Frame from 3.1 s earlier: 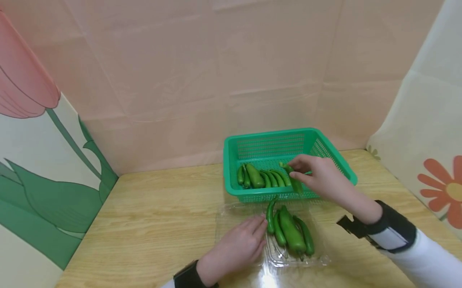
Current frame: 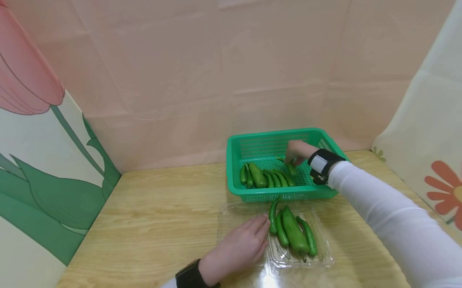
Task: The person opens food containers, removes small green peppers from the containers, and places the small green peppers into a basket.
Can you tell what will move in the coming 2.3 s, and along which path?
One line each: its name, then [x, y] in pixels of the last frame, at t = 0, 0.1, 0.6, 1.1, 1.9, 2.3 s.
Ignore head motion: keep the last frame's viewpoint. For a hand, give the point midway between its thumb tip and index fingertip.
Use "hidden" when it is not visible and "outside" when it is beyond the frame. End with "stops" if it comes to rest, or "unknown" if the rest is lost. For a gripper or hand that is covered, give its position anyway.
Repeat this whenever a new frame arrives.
slender green pepper: [290, 168] [291, 169] [294, 177] stops
right hand: [461, 171] [460, 175] [455, 180] [455, 180] [457, 178] [302, 154]

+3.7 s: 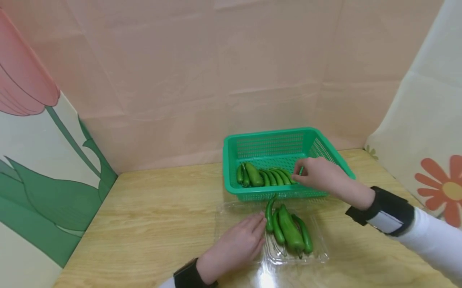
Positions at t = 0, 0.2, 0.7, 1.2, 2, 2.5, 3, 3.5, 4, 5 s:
curved dark green pepper: [305, 234] [305, 234] [305, 234] [305, 234] [306, 238] [306, 240] [307, 240] [307, 239] [302, 225] [300, 187]
right hand: [305, 179] [306, 190] [308, 211] [308, 216] [310, 222] [312, 222] [308, 223] [304, 221] [302, 209] [300, 173]

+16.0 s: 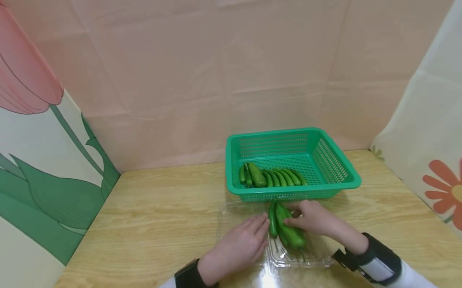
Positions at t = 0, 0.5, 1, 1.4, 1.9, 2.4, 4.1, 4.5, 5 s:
large thick green pepper: [289, 228] [295, 226] [300, 226] [304, 215] [307, 193] [306, 172] [304, 164] [308, 170] [311, 175]
right hand: [295, 216] [301, 214] [304, 215] [309, 203] [313, 180] [313, 161] [454, 173] [450, 179] [452, 173]

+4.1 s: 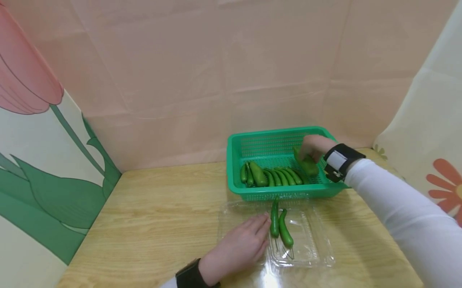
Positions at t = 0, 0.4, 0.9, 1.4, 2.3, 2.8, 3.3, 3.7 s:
large thick green pepper: [306, 163] [310, 169] [313, 174] [312, 173] hidden hidden [312, 172] [312, 172]

